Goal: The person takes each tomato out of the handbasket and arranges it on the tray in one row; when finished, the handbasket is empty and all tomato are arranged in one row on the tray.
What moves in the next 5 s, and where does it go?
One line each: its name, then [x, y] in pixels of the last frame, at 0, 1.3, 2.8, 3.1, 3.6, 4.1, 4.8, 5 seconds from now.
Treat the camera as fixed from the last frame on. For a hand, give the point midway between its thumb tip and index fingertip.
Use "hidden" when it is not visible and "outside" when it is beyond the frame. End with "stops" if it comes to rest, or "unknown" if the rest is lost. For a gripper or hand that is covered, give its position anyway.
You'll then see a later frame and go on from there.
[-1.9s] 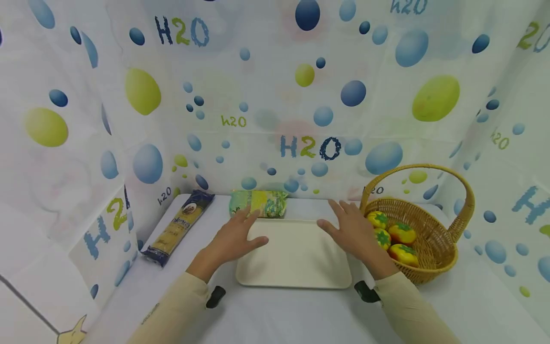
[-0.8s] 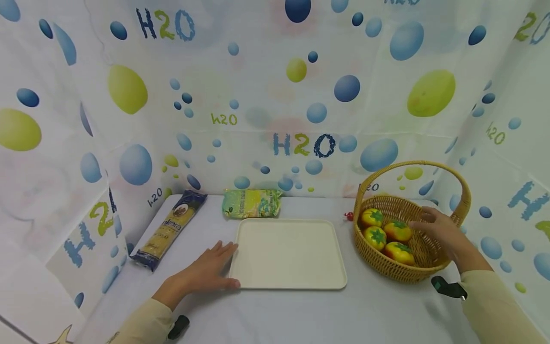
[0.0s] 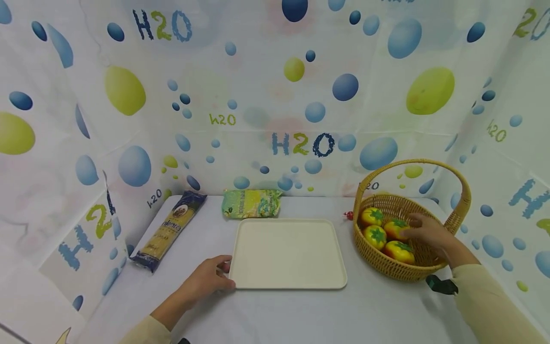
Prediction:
yellow-red tomato with green top: [396, 229] [404, 217] [277, 241] [258, 256] [248, 268] stops
right hand: [397, 224] [399, 214] [271, 239] [253, 253] [242, 265] [242, 265] [243, 264] [246, 263]

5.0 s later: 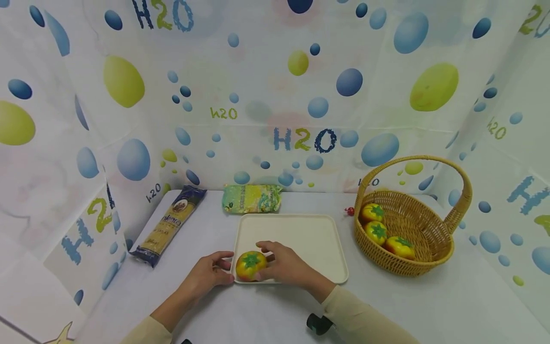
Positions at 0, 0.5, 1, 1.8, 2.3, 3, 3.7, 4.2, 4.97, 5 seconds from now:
yellow-red tomato with green top: [400, 248] [400, 248] [400, 248] [400, 248] [399, 247] [400, 244] [404, 236] [405, 221] [382, 217] [380, 218]
right hand: [248, 259] [296, 240] [397, 202] [404, 224] [393, 239] [391, 240] [396, 227] [402, 213] [376, 210] [374, 210]

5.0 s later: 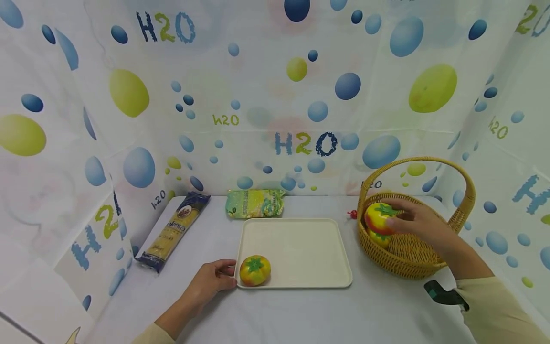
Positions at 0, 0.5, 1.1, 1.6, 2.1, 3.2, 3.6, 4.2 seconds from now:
yellow-red tomato with green top: [382, 219] [329, 233] [300, 244] [289, 256] [285, 263] [285, 268] stops
right hand: [376, 211] [323, 227] [292, 238] [282, 250] [276, 257] [276, 262] [276, 261] [284, 256]

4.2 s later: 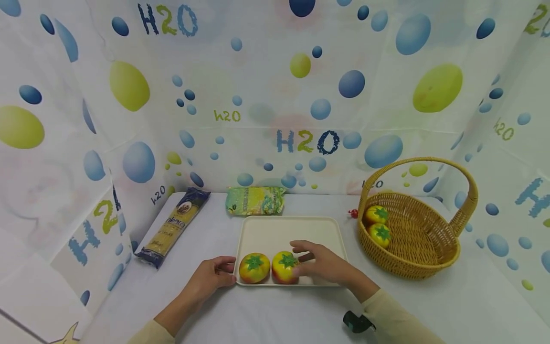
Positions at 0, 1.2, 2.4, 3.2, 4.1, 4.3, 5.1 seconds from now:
yellow-red tomato with green top: [379, 235] [379, 235] [379, 233] [377, 233] [386, 220] [382, 217] [349, 225]
right hand: [285, 255] [394, 205] [377, 232] [373, 233] [384, 218] [379, 215] [346, 223]

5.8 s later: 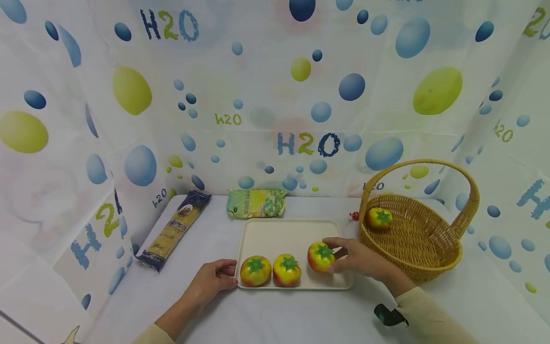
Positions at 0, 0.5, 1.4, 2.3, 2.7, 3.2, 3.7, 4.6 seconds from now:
yellow-red tomato with green top: [321, 257] [317, 265] stops
right hand: [318, 254] [313, 261] [311, 264] [314, 262] [336, 247] [386, 209] [391, 200] [376, 212]

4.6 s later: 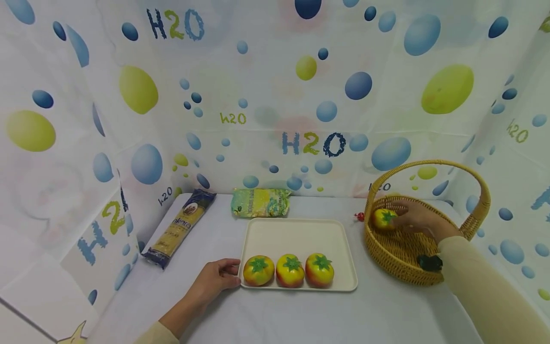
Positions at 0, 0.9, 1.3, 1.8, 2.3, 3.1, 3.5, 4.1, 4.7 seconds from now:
yellow-red tomato with green top: [384, 219] [386, 219] [386, 216] [392, 210] [397, 211] [389, 216] [369, 225] [354, 239] [348, 253]
right hand: [382, 214] [379, 216] [380, 211] [386, 206] [393, 205] [385, 211] [364, 221] [348, 236] [342, 252]

